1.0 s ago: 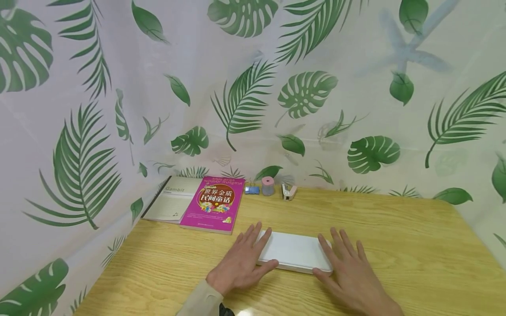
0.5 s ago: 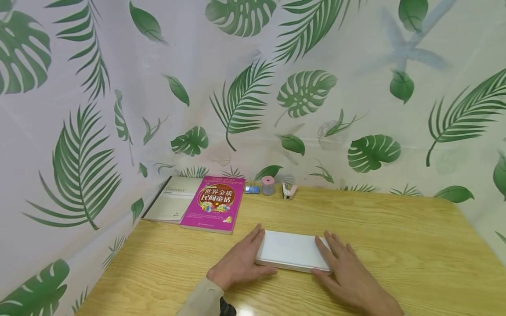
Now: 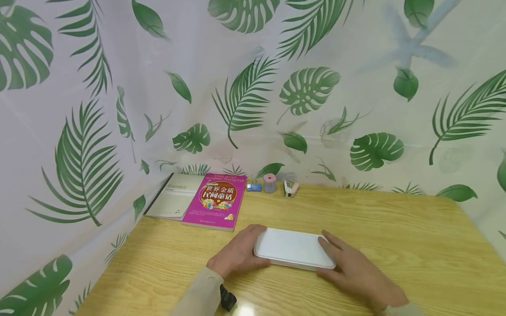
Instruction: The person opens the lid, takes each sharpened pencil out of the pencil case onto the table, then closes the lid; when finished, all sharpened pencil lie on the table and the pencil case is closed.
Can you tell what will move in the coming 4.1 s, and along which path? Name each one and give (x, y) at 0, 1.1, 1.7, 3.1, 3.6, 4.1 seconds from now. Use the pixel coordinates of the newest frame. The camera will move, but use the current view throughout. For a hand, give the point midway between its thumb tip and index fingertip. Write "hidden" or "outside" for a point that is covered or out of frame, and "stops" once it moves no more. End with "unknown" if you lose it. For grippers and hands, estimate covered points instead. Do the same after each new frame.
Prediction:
white plastic pencil case: (295, 248) (295, 247) (297, 237) stops
left hand: (275, 237) (272, 231) (269, 228) (273, 234) unknown
right hand: (319, 245) (323, 232) (330, 207) (326, 200) stops

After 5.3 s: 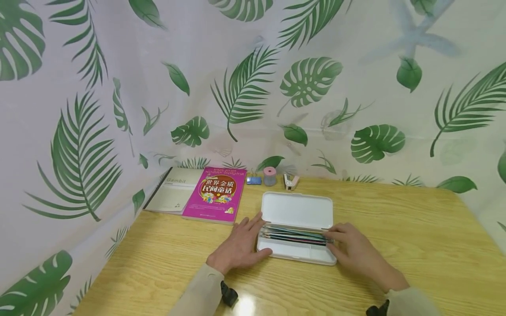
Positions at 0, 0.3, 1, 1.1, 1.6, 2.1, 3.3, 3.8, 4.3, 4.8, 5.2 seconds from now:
teal green pencil: hidden (302, 236) (308, 241) (308, 241) (324, 236) (366, 221) (390, 227) (387, 225) stops
right hand: (326, 234) (326, 234) (327, 237) (327, 236) (331, 236) (372, 229) (400, 238) (396, 233) (352, 225) (325, 233) (325, 236)

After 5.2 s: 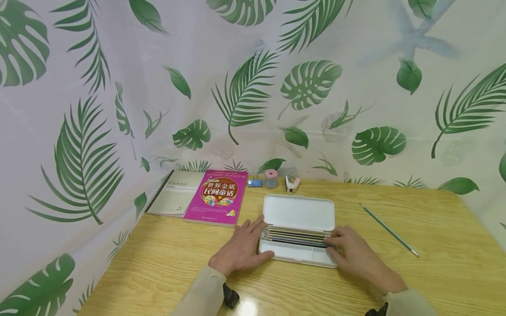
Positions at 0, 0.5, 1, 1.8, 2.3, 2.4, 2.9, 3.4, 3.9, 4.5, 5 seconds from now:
black patterned pencil: hidden (296, 243) (296, 243) (359, 219) (384, 230) (383, 229) (383, 231) stops
right hand: (326, 239) (327, 241) (327, 241) (377, 229) (399, 239) (399, 241) (397, 244) (390, 238) (364, 229) (326, 239) (326, 239)

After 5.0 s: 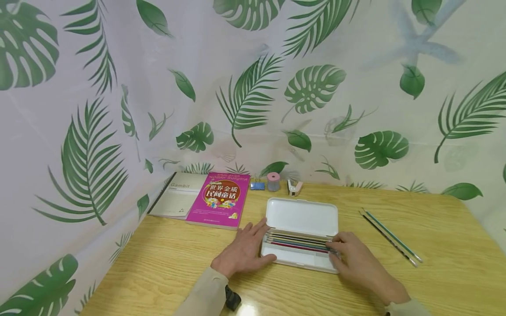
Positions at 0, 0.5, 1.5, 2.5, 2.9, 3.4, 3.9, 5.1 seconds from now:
light blue pencil: hidden (299, 243) (303, 246) (352, 233) (385, 235) (384, 241) stops
right hand: (328, 243) (329, 244) (331, 245) (367, 240) (395, 246) (395, 252) (394, 252) (332, 239)

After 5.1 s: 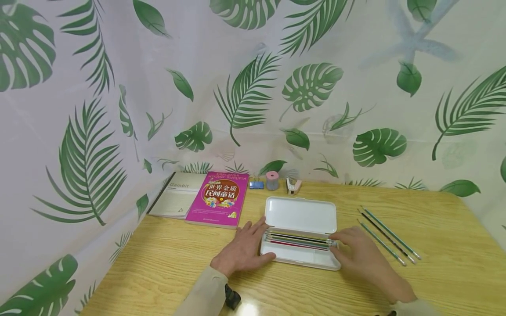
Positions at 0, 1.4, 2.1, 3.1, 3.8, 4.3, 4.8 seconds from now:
red striped pencil: (299, 245) hidden (298, 244) (303, 245) (347, 229) (378, 234) (375, 240)
right hand: (331, 237) (326, 243) (326, 244) (328, 243) (369, 236) (390, 242) (387, 251)

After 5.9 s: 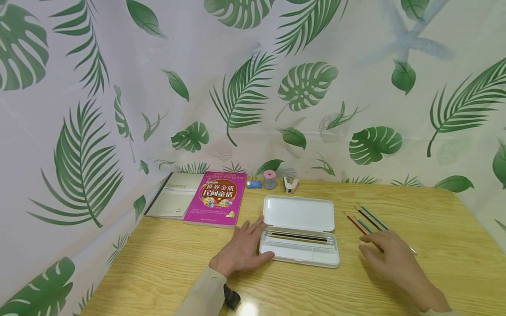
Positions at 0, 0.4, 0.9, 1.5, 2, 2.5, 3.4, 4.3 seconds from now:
blue striped pencil: hidden hidden (297, 241) (298, 243) (299, 242) (324, 236) (364, 237) (364, 240)
right hand: (358, 237) (328, 236) (324, 236) (325, 241) (327, 242) (348, 243) (380, 250) (379, 252)

